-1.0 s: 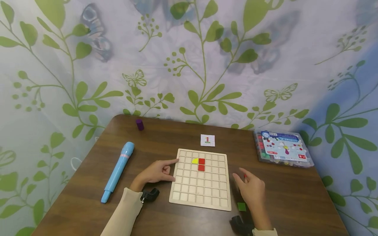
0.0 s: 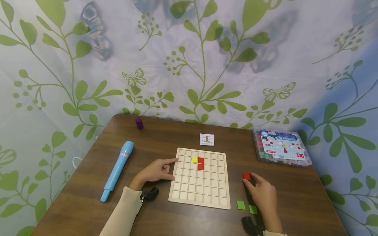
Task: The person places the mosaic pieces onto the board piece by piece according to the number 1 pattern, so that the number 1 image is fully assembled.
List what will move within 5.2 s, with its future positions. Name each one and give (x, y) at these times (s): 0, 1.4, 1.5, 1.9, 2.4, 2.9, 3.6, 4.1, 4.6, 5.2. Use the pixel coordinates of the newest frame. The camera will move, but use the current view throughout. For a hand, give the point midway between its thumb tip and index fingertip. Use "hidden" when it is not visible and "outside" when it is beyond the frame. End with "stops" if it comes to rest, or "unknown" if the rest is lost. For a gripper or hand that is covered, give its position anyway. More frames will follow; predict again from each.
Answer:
red square tile: (247, 176) (246, 176) (246, 176) (246, 176) (246, 176) (247, 176) (242, 174) (233, 175) (234, 173) (231, 171)
right hand: (251, 178) (250, 178) (250, 178) (250, 178) (250, 178) (251, 176) (245, 174) (236, 175) (237, 173) (234, 171)

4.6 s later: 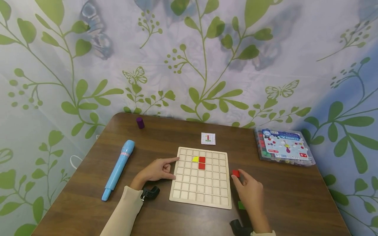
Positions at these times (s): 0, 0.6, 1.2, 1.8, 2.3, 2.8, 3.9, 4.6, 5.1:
red square tile: (236, 173) (232, 171) (222, 167) (209, 167) (205, 169) (203, 171) stops
right hand: (239, 173) (235, 171) (224, 167) (212, 168) (207, 169) (205, 172) (204, 173) (205, 174) (217, 178)

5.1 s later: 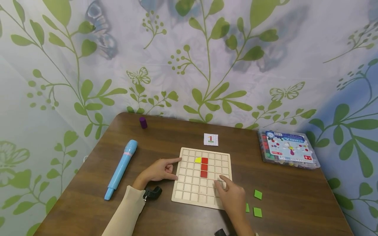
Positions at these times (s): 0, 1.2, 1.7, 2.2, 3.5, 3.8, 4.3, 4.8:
green square tile: (247, 208) (247, 208) (247, 208) (244, 208) (246, 206) (246, 206) (245, 200) (237, 193)
right hand: (220, 180) (251, 207) (249, 208) (248, 209) (249, 208) (250, 207) (248, 201) (239, 194)

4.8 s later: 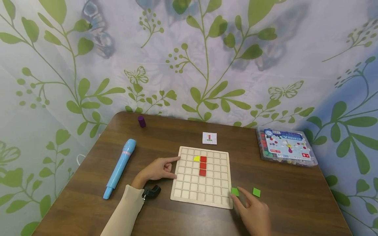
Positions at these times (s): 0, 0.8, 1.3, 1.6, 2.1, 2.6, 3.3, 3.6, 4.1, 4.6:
green square tile: (235, 192) (209, 176) (201, 173) (199, 173) (197, 177) stops
right hand: (237, 192) (211, 177) (201, 174) (201, 174) (198, 178) (197, 181) (196, 181) (196, 181) (198, 181) (209, 186)

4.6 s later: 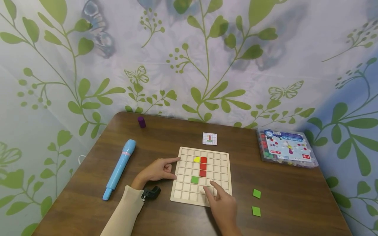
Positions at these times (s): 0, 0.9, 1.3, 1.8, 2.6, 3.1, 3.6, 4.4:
right hand: (210, 186) (239, 198) (246, 203) (258, 207) (261, 210) (260, 211) (265, 212) (263, 208)

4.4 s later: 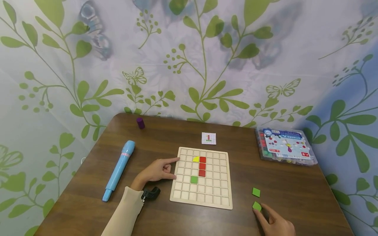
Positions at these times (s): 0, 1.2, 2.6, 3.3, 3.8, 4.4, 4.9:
green square tile: (257, 206) (252, 197) (215, 176) (205, 179) (202, 180) stops
right hand: (263, 207) (257, 200) (218, 178) (208, 180) stops

